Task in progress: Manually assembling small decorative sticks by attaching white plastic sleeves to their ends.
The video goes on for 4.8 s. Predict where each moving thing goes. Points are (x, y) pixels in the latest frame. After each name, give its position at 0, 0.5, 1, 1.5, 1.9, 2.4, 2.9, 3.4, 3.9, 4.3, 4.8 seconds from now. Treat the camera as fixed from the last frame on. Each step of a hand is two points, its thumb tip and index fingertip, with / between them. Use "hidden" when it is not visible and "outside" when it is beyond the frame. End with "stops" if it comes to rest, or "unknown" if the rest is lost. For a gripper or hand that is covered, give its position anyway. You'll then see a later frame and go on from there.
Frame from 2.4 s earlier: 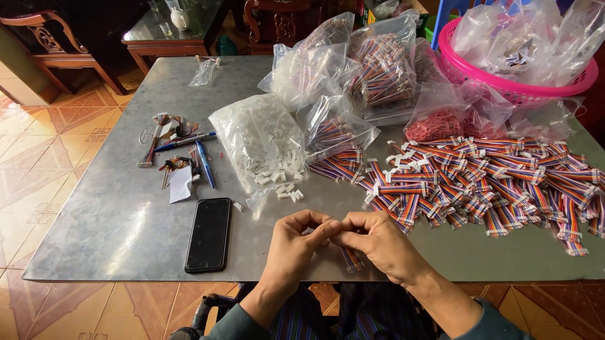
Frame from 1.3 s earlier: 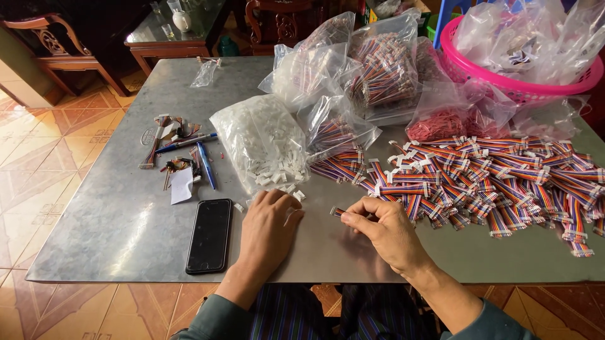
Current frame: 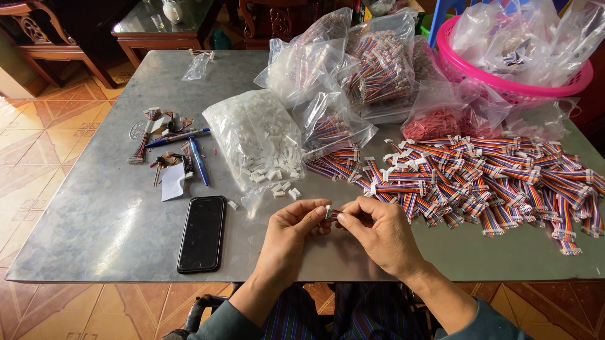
left hand: (324, 210)/(330, 204) (325, 211)/(333, 208) (329, 220)/(330, 208) (326, 220)/(328, 208) (325, 220)/(328, 208) (326, 220)/(328, 208) (325, 219)/(328, 206) (325, 207)/(328, 219) (327, 210)/(330, 226) (330, 214)/(331, 228) (326, 207)/(327, 224)

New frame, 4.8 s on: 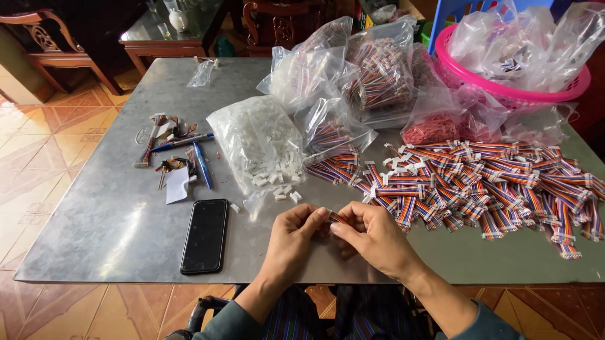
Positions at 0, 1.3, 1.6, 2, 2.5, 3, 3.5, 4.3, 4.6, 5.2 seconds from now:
multicolored ribbon wire strip: hidden hidden hidden (336, 179) (336, 220) (341, 239) (342, 250) (345, 248) (346, 247) (347, 229)
left hand: (325, 210)/(327, 227) (326, 212)/(323, 230) (328, 209)/(332, 213) (324, 207)/(326, 200) (339, 240)/(342, 243) (346, 258)/(343, 264) (334, 225)/(332, 228) (335, 225)/(332, 224) (337, 224)/(333, 225) (327, 218)/(327, 223)
right hand: (332, 226)/(335, 232) (329, 221)/(334, 236) (373, 178)/(379, 163) (340, 190)/(339, 178) (332, 231)/(331, 235) (334, 230)/(335, 236) (332, 236)/(331, 244) (336, 234)/(348, 246) (336, 232)/(348, 245) (331, 227)/(329, 234)

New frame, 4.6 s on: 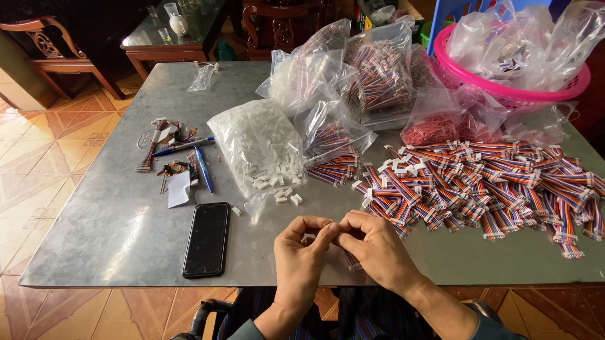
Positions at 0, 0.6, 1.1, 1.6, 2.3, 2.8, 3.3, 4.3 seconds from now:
multicolored ribbon wire strip: (346, 248) (347, 230) (352, 217) (350, 219) (349, 221) (355, 227) (352, 228) (349, 226)
small white plastic connector sleeve: hidden hidden hidden (326, 212) (329, 216) (335, 222) stops
left hand: (337, 225)/(333, 227) (327, 220)/(327, 224) (297, 205)/(293, 204) (322, 212)/(327, 206) (326, 213)/(332, 208) (333, 219)/(337, 214) stops
right hand: (336, 234)/(348, 246) (331, 228)/(329, 235) (342, 218)/(346, 228) (343, 219)/(341, 225) (340, 221)/(342, 229) (345, 227)/(348, 240) (345, 227)/(348, 239) (339, 228)/(341, 236)

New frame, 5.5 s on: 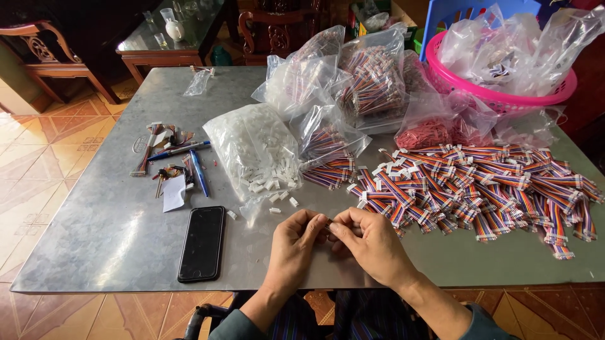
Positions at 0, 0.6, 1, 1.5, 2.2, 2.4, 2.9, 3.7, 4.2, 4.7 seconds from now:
multicolored ribbon wire strip: (341, 227) (355, 215) hidden hidden hidden hidden hidden hidden hidden hidden
small white plastic connector sleeve: (328, 223) (338, 209) hidden hidden hidden hidden hidden hidden hidden hidden
multicolored ribbon wire strip: hidden hidden hidden (322, 200) (331, 228) (336, 242) (332, 257) (339, 237) (346, 223) (344, 221)
small white plastic connector sleeve: (275, 210) (275, 210) (275, 210) (275, 210) (275, 210) (275, 210) (275, 210) (275, 210) (295, 212) (318, 215)
left hand: (324, 216)/(324, 232) (323, 212)/(326, 222) (320, 217)/(324, 218) (327, 215)/(332, 216) (334, 248)/(334, 254) (343, 260)/(338, 266) (326, 232)/(324, 235) (329, 225)/(323, 225) (312, 222)/(315, 216) (317, 216)/(323, 211)
right hand: (330, 226)/(331, 235) (346, 216)/(347, 222) (343, 177)/(343, 158) (333, 222)/(333, 214) (325, 241)/(324, 240) (328, 233)/(330, 237) (320, 241)/(321, 248) (328, 228)/(328, 236) (335, 222)/(333, 228) (336, 221)/(331, 225)

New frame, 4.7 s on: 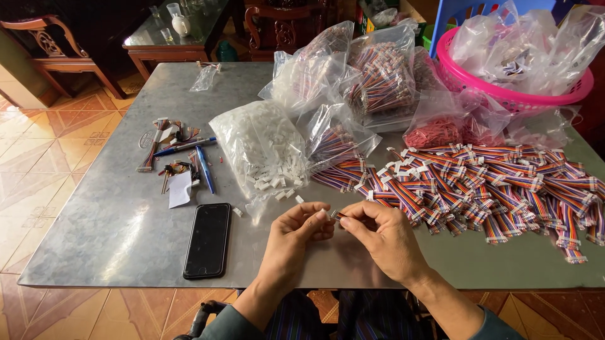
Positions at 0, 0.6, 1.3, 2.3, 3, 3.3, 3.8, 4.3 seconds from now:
small white plastic connector sleeve: (324, 213) (329, 215) (335, 224) stops
left hand: (323, 214)/(329, 210) (325, 213)/(334, 206) (331, 220)/(339, 215) (331, 227)/(339, 219) (331, 225)/(339, 215) (329, 224)/(339, 218) (330, 223)/(334, 212) (331, 223)/(340, 214)
right hand: (342, 219)/(338, 224) (339, 222)/(339, 230) (343, 226)/(346, 240) (347, 224)/(353, 237) (341, 227)/(343, 235) (341, 226)/(344, 235) (339, 222)/(343, 225) (340, 223)/(343, 231)

